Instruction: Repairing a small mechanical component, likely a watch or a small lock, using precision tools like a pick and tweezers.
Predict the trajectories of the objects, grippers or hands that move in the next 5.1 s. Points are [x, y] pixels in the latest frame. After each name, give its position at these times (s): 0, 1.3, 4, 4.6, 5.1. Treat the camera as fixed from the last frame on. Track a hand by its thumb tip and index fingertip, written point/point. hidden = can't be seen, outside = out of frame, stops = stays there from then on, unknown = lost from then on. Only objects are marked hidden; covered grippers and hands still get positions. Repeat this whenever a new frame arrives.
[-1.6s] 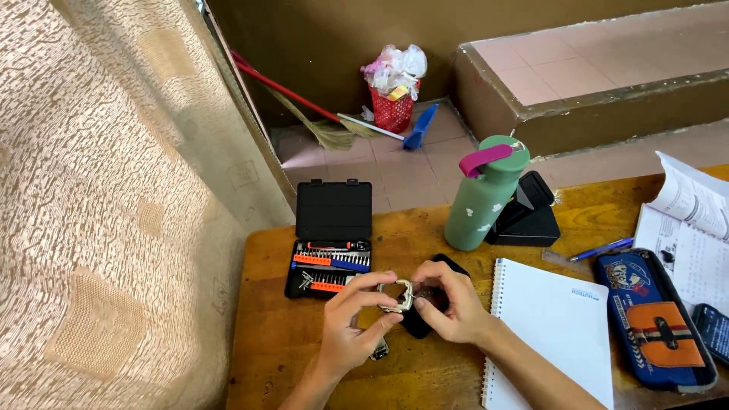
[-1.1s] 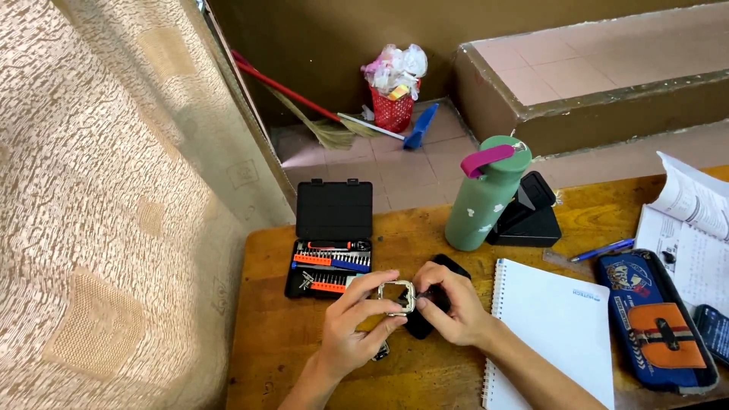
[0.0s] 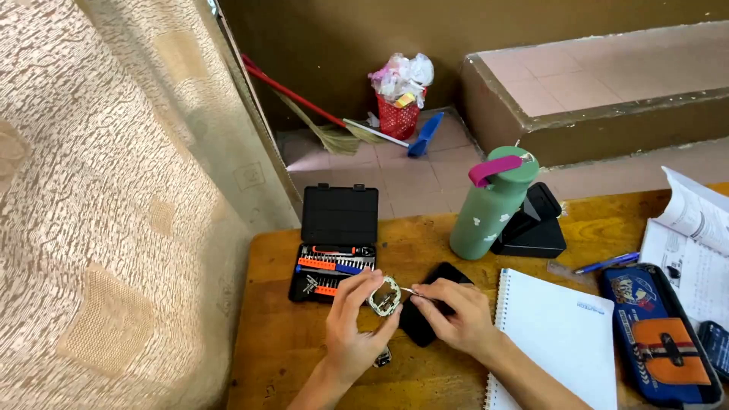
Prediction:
silver smartwatch case with circuit board: [385, 296] [385, 299] [359, 284] [392, 286] [390, 293]
left hand: [399, 306]/[381, 280] [400, 308]/[387, 273] [348, 288]/[355, 267] [382, 289]/[390, 263] [380, 296]/[391, 268]
right hand: [413, 300]/[414, 291] [408, 301]/[402, 298] [426, 288]/[419, 272] [418, 285]/[410, 272] [415, 289]/[406, 276]

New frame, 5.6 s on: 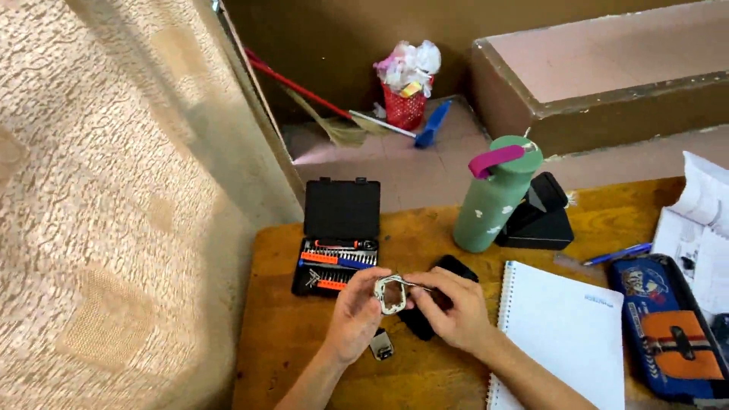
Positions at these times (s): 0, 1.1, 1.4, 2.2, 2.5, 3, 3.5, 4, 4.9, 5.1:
silver smartwatch case with circuit board: [391, 295] [390, 299] [385, 296] [391, 290] [392, 293] [395, 295] [395, 296] [394, 287] [388, 282] [385, 277]
curved metal tweezers: [431, 292] [428, 295] [427, 296] [429, 273] [428, 272] [430, 274] [430, 274] [430, 275] [427, 272] [436, 265]
left hand: [380, 301]/[393, 275] [380, 312]/[394, 281] [393, 320]/[385, 279] [407, 299]/[391, 273] [410, 301]/[389, 277] [413, 303]/[392, 278] [414, 304]/[392, 278] [408, 302]/[396, 282] [401, 292]/[396, 278] [396, 289]/[391, 275]
right hand: [414, 289]/[407, 279] [421, 295]/[414, 287] [423, 294]/[416, 286] [405, 283]/[402, 281] [407, 283]/[401, 280] [409, 281]/[404, 285] [410, 282]/[404, 286] [409, 285]/[405, 285] [402, 283]/[400, 279] [412, 274]/[411, 271]

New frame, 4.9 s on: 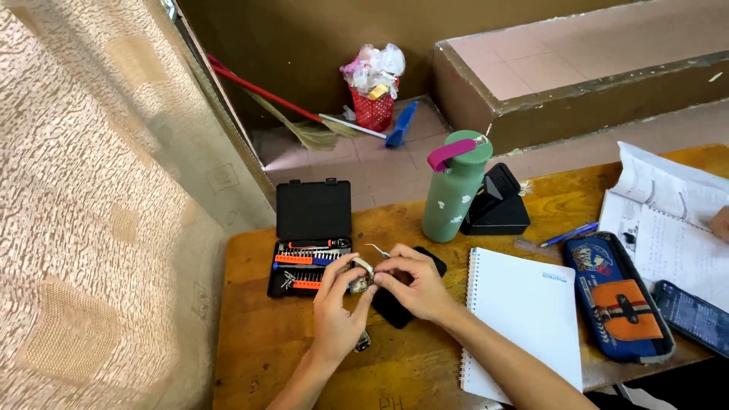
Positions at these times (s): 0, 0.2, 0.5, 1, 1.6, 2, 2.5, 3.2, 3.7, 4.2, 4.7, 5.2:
silver smartwatch case with circuit board: [360, 276] [357, 271] [344, 273] [342, 260] [344, 255] [351, 262] [354, 257] [361, 270] [366, 270] [355, 261] [364, 291] [344, 268]
curved metal tweezers: [396, 263] [405, 256] [411, 255] [412, 262] [413, 260] [418, 255] [398, 248] [394, 259] [396, 258] [410, 247] [407, 252] [396, 259]
black smartphone: [408, 288] [408, 288] [408, 288] [408, 288] [408, 288] [408, 288] [408, 288] [408, 288] [408, 288] [408, 288] [407, 311] [395, 301]
left hand: [373, 284]/[368, 271] [369, 281]/[363, 269] [360, 275]/[349, 264] [358, 258]/[340, 249] [364, 253]/[348, 246] [366, 265]/[352, 255] [370, 268]/[364, 254] [374, 280]/[369, 267] [379, 283]/[372, 266] [366, 274]/[361, 259] [373, 307]/[365, 293] [356, 278]/[351, 268]
right hand: [374, 275]/[372, 272] [383, 266]/[382, 263] [389, 265]/[390, 260] [393, 269]/[393, 264] [396, 267]/[394, 263] [399, 266]/[396, 257] [381, 256]/[373, 253] [376, 273]/[376, 273] [378, 269]/[378, 271] [400, 273]/[392, 251] [409, 308]/[390, 260] [410, 329]/[396, 282]

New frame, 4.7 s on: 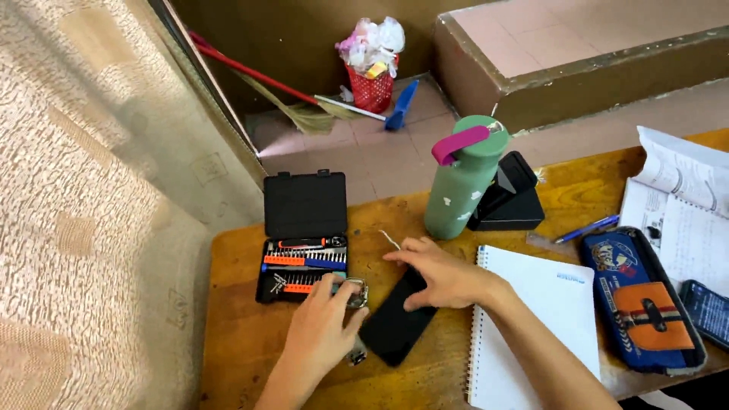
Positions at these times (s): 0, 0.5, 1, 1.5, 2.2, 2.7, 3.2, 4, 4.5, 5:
silver smartwatch case with circuit board: [355, 294] [331, 271] [319, 261] [317, 259] [330, 263] [357, 278] [363, 288] [362, 285] [362, 285] [355, 280]
curved metal tweezers: [402, 251] [390, 259] [383, 256] [385, 256] [399, 257] [411, 249] [403, 258] [399, 256] [404, 247] [446, 229]
black smartphone: [403, 313] [390, 302] [382, 299] [384, 296] [403, 296] [405, 303] stops
left hand: [365, 312]/[357, 295] [345, 283]/[341, 270] [333, 271]/[326, 257] [331, 270]/[325, 256] [346, 277]/[337, 261] [371, 299]/[366, 275] [379, 299]/[366, 283] [380, 299]/[367, 280] [381, 299]/[369, 281] [377, 292]/[362, 278]
right hand: [405, 313]/[384, 260] [406, 337]/[391, 284] [392, 330]/[382, 276] [392, 331]/[384, 277] [405, 331]/[396, 279] [399, 288]/[379, 249] [401, 297]/[376, 236] [392, 290]/[369, 234] [391, 259]/[373, 228] [433, 217]/[416, 244]

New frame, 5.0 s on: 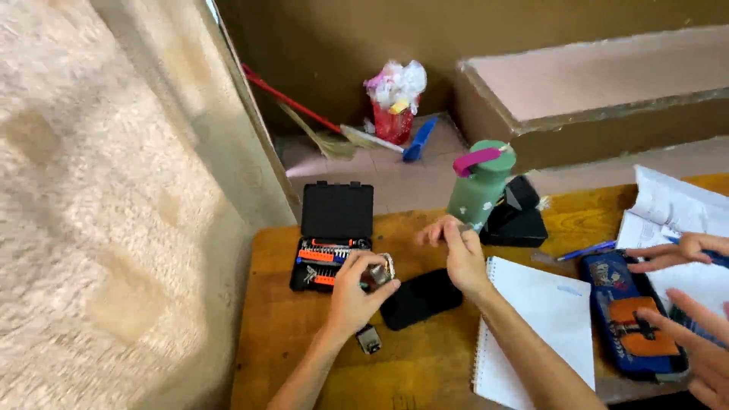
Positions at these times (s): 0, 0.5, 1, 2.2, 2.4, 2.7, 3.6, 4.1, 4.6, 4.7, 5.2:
silver smartwatch case with circuit board: [379, 271] [378, 277] [416, 287] [380, 255] [387, 261] [395, 270] [397, 268] [400, 264] [401, 270] [400, 268] [402, 276]
curved metal tweezers: [460, 231] [536, 323] [544, 320] [435, 255] [432, 254] [425, 266] [432, 265] [436, 261] [438, 261] [439, 259] [440, 265]
left hand: [398, 283]/[386, 269] [393, 298]/[384, 268] [411, 328]/[414, 293] [395, 274]/[383, 256] [403, 273]/[389, 259] [408, 276]/[399, 262] [406, 281]/[402, 260] [405, 279]/[395, 254] [399, 288]/[396, 260] [398, 288]/[393, 261] [404, 295]/[398, 265]
right hand: [449, 220]/[434, 243] [577, 295]/[551, 255] [612, 303]/[564, 246] [440, 226]/[427, 263] [421, 242]/[405, 246] [403, 266]/[381, 250] [409, 270]/[382, 247] [411, 271]/[389, 246] [408, 281]/[395, 253] [408, 281]/[398, 253] [408, 289]/[399, 261]

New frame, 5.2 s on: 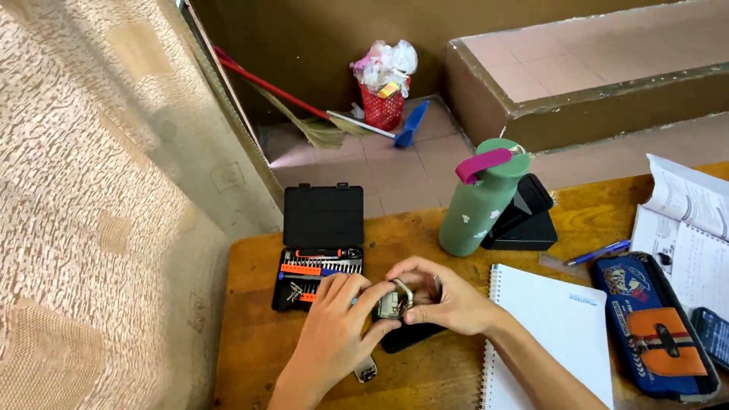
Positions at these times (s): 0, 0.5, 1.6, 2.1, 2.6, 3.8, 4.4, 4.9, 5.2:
silver smartwatch case with circuit board: [394, 300] [394, 301] [400, 309] [400, 314] [382, 304] [368, 314] stops
curved metal tweezers: [437, 287] [437, 289] [445, 294] [445, 297] [442, 300] [447, 320] [441, 323] [447, 318] [440, 303]
left hand: [396, 321]/[389, 287] [397, 323]/[387, 289] [411, 330]/[401, 295] [413, 333]/[398, 299] [399, 313]/[377, 295] [389, 323]/[359, 313] [384, 321]/[363, 313] [392, 325]/[360, 305] [393, 327]/[360, 306]
right hand: [401, 317]/[390, 281] [401, 316]/[383, 281] [418, 317]/[386, 280] [419, 319]/[382, 284] [411, 294]/[410, 296] [432, 322]/[429, 316] [427, 324]/[429, 309] [435, 314]/[433, 305] [431, 299]/[426, 291]

